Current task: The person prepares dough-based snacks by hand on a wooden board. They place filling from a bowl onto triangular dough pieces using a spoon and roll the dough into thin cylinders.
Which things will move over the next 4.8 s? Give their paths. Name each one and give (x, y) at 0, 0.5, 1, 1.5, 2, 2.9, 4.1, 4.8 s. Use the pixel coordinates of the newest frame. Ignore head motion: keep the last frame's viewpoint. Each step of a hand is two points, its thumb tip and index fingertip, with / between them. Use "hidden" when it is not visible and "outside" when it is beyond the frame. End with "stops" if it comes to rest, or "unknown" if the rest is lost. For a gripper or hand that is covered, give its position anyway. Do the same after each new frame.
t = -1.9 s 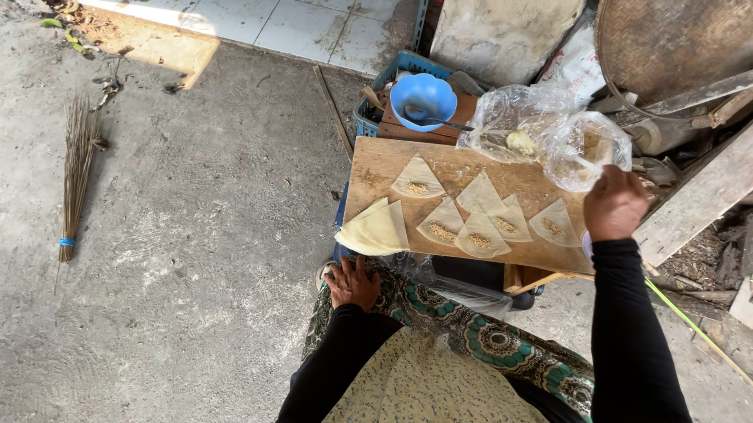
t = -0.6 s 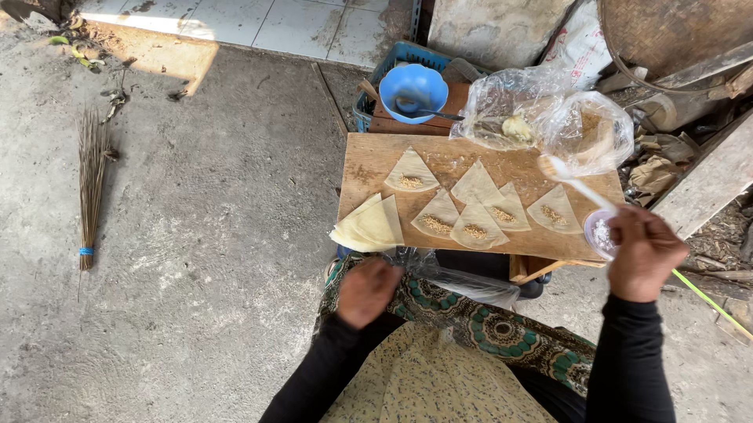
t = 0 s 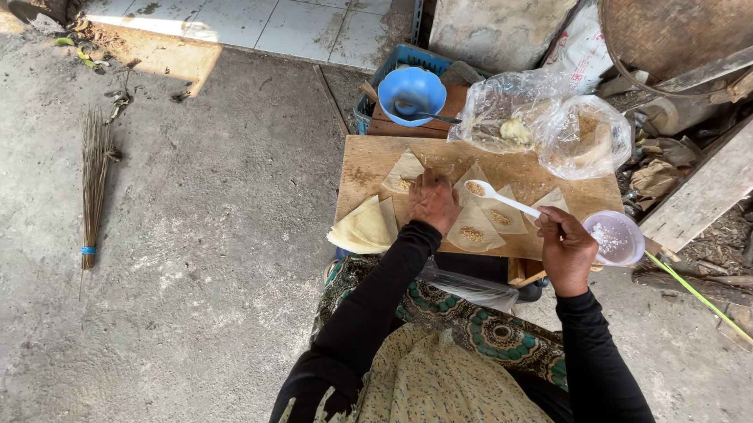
white plastic spoon: (504, 199) (494, 196) (581, 154) hidden hidden hidden hidden hidden
left hand: (453, 192)/(444, 188) (451, 191)/(448, 189) (458, 188)/(453, 187) (461, 187)/(465, 179) (458, 189)/(467, 173) (461, 199)/(469, 196) (469, 192)/(467, 192) (470, 188)/(468, 188)
right hand: (543, 217)/(543, 207) (539, 226)/(531, 214) (607, 161)/(611, 156) (501, 207)/(506, 205) (490, 192)/(497, 192) (481, 204)/(479, 199) (490, 188)/(488, 183) (481, 195)/(485, 191)

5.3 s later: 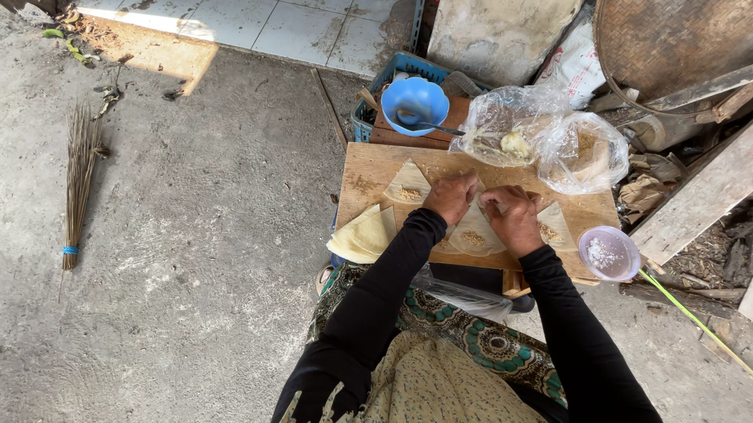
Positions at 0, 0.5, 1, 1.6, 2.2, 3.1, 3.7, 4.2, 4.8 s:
dough wrapper with filling: (478, 192) (477, 191) (477, 193) (479, 190) (478, 189) (480, 184) (477, 176) (515, 190) (516, 190)
left hand: (468, 197)/(469, 189) (467, 202)/(468, 197) (466, 198)/(465, 195) (466, 197)/(462, 196) (464, 197)/(466, 192) (464, 192)/(464, 186) (445, 186)/(450, 174) (451, 247)/(439, 247) (454, 240)/(447, 241)
right hand: (487, 206)/(486, 202) (489, 207)/(481, 200) (486, 206)/(481, 200) (484, 196)/(485, 190) (484, 197)/(482, 194) (481, 198)/(489, 177) (480, 184)/(485, 179) (519, 201)/(527, 190) (497, 251)/(503, 247)

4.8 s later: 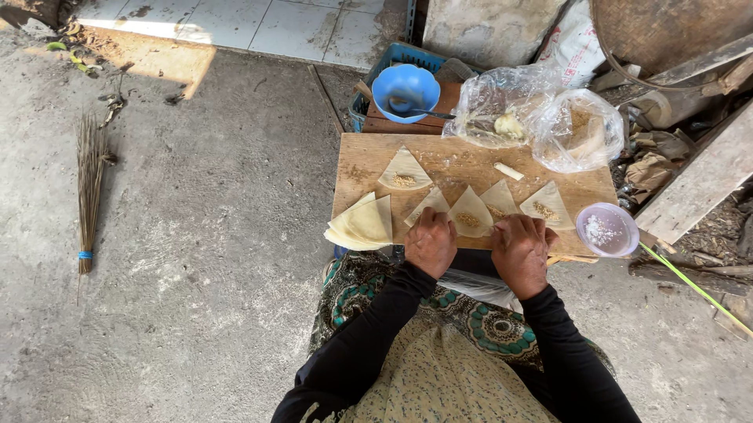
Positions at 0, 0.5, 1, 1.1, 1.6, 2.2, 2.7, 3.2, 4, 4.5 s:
dough wrapper with filling: (471, 215) (472, 211) (470, 208) (470, 208) (469, 206) (469, 203) (469, 203) (470, 203) (470, 201) (463, 185)
left hand: (451, 224)/(444, 225) (461, 220)/(460, 210) (455, 223)/(459, 207) (458, 223)/(463, 214) (459, 231)/(457, 221) (462, 223)/(455, 216) (457, 215)/(459, 209) (457, 207)/(459, 200) (458, 214)/(456, 194) (450, 197)/(451, 180)
right hand: (494, 232)/(500, 228) (482, 227)/(482, 222) (477, 240)/(476, 227) (477, 240)/(476, 227) (483, 222)/(479, 212) (480, 230)/(474, 217) (477, 211)/(475, 209) (473, 215)/(472, 207) (469, 216)/(473, 192) (467, 203)/(475, 181)

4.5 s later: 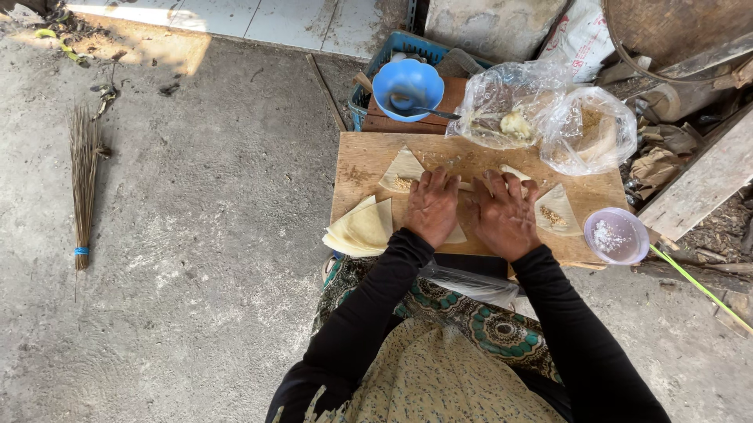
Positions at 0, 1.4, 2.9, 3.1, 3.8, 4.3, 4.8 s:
dough wrapper with filling: (466, 187) (512, 171) stops
left hand: (451, 198)/(453, 180) (471, 218)/(463, 214) (482, 207)/(487, 192) (480, 211)/(488, 190) (484, 215)/(485, 211) (480, 211)/(482, 203) (476, 224)/(473, 220)
right hand: (469, 205)/(477, 182) (531, 168)/(528, 160) (517, 213)/(516, 207) (519, 219)/(512, 210) (509, 212)/(510, 208) (508, 219)/(504, 209) (496, 232)/(502, 228)

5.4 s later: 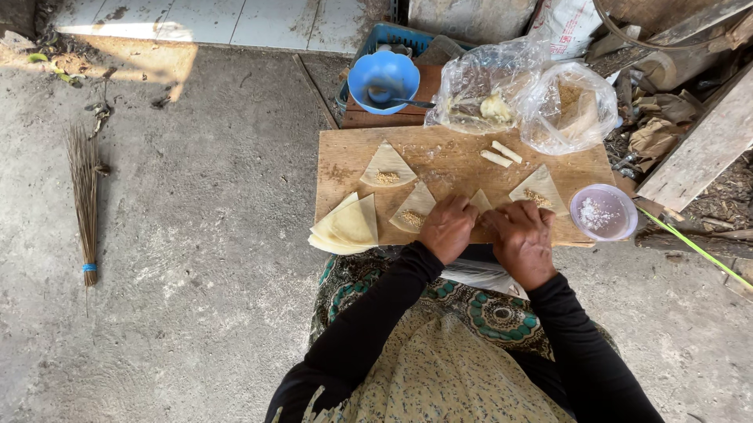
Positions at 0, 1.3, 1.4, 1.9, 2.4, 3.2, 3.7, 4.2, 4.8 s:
dough wrapper with filling: (480, 207) (477, 183) (476, 178) (495, 173) stops
left hand: (468, 219)/(467, 215) (457, 201)/(464, 174) (434, 196)/(441, 177) (402, 222)/(393, 219) (416, 219)/(417, 214) (414, 235)/(421, 224) (418, 218)/(421, 205) (415, 221)/(415, 216) (417, 216)/(418, 211)
right hand: (489, 224)/(487, 219) (479, 201)/(486, 179) (478, 186)/(486, 172) (461, 225)/(463, 222) (443, 231)/(445, 220) (440, 236)/(429, 230) (438, 219)/(434, 211) (436, 223)/(434, 217) (441, 224)/(435, 218)

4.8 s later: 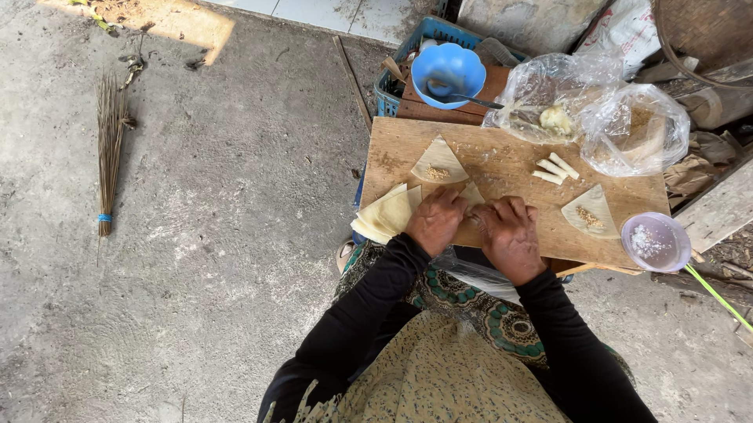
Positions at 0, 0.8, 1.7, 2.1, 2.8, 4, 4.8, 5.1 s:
dough wrapper with filling: (473, 202) (472, 200) (480, 195) (484, 204) (547, 209) stops
dough wrapper with filling: (438, 163) (438, 163) (438, 163) (438, 163) (439, 167) (438, 160) (438, 156) (444, 180)
left hand: (457, 211)/(458, 206) (456, 218)/(459, 196) (465, 195)/(461, 193) (473, 205)/(469, 205) (421, 172)/(416, 172) (430, 179)/(431, 174) (429, 165)/(430, 160) (436, 192)/(434, 190)
right hand: (482, 222)/(477, 215) (477, 221)/(484, 196) (474, 204)/(480, 187) (488, 208)/(490, 195) (467, 177)/(469, 176) (451, 172)/(447, 169) (452, 176)/(445, 169) (452, 195)/(453, 193)

